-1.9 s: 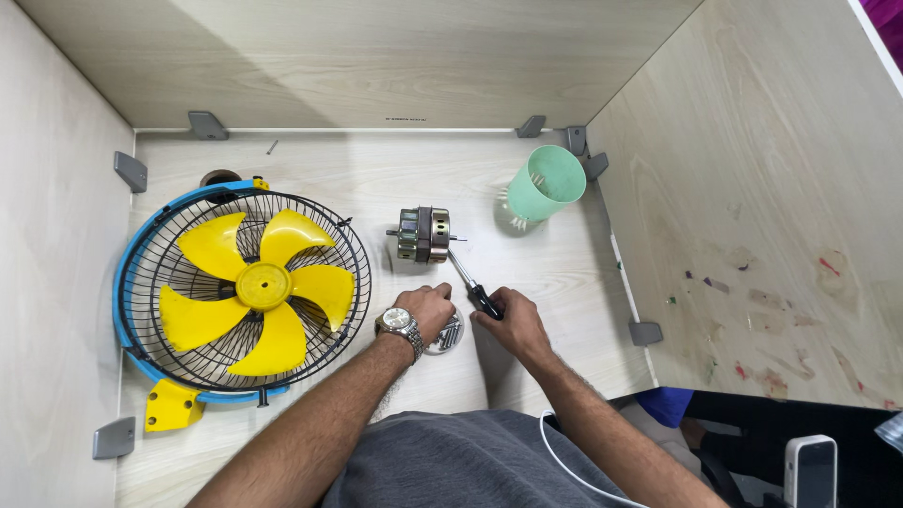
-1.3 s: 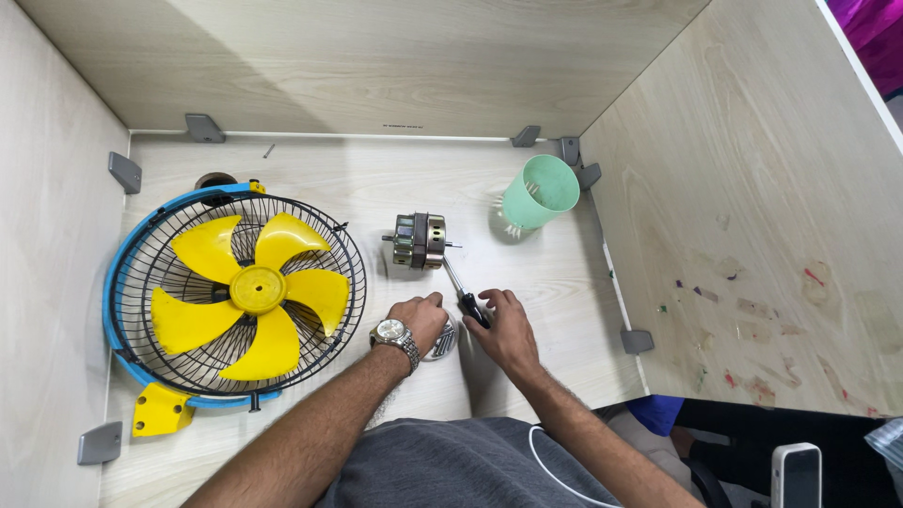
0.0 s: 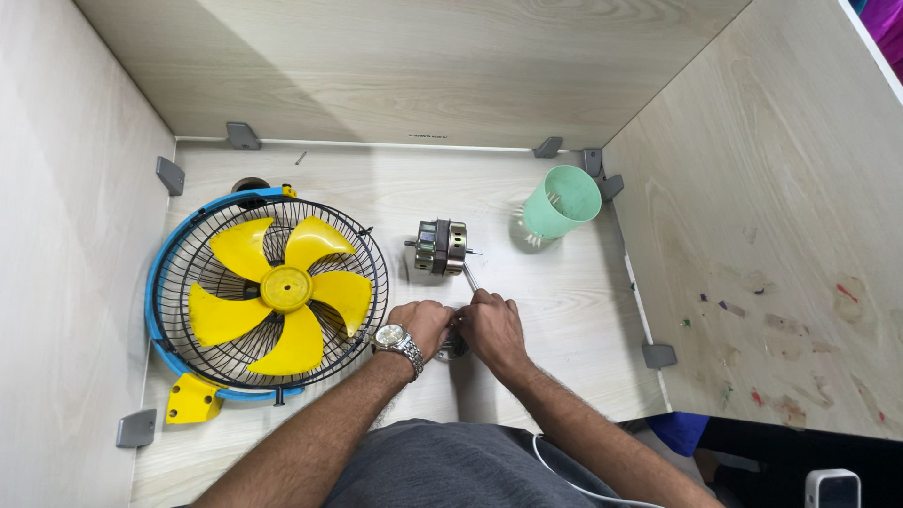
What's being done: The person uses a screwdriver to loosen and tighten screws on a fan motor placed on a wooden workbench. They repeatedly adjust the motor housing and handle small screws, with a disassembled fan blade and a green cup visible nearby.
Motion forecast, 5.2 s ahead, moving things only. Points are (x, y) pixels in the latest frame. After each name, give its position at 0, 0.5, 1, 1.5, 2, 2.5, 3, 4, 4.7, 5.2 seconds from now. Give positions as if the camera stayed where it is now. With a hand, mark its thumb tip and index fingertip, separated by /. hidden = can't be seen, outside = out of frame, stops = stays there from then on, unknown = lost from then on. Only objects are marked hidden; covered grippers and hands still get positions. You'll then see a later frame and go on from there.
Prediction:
long thin screw: hidden hidden hidden (439, 288) (451, 297) (453, 290) (461, 263) (454, 262) hidden hidden
left hand: (441, 328)/(442, 326) (443, 333)/(439, 324) (435, 308)/(427, 299) (434, 288)/(433, 289) (441, 298)/(443, 296) (433, 279)/(435, 279) (430, 261)/(431, 263) (433, 261)/(435, 260) stops
right hand: (458, 324)/(463, 320) (452, 323)/(462, 323) (454, 294)/(449, 297) (447, 291)/(441, 295) (453, 302)/(450, 301) (465, 291)/(469, 286) (476, 266)/(489, 270) (463, 263)/(482, 266) (463, 262)/(470, 257) (461, 259)/(469, 257)

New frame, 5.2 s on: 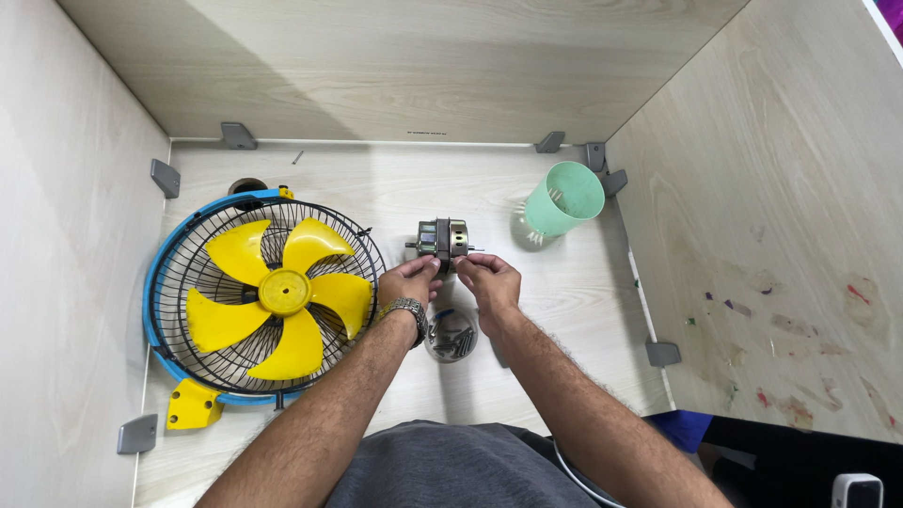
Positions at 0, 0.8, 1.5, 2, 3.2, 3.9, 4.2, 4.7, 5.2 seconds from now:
left hand: (437, 266)/(432, 261) (441, 266)/(433, 264) (435, 262)/(433, 261) (429, 261)/(429, 264) (424, 273)/(422, 278) stops

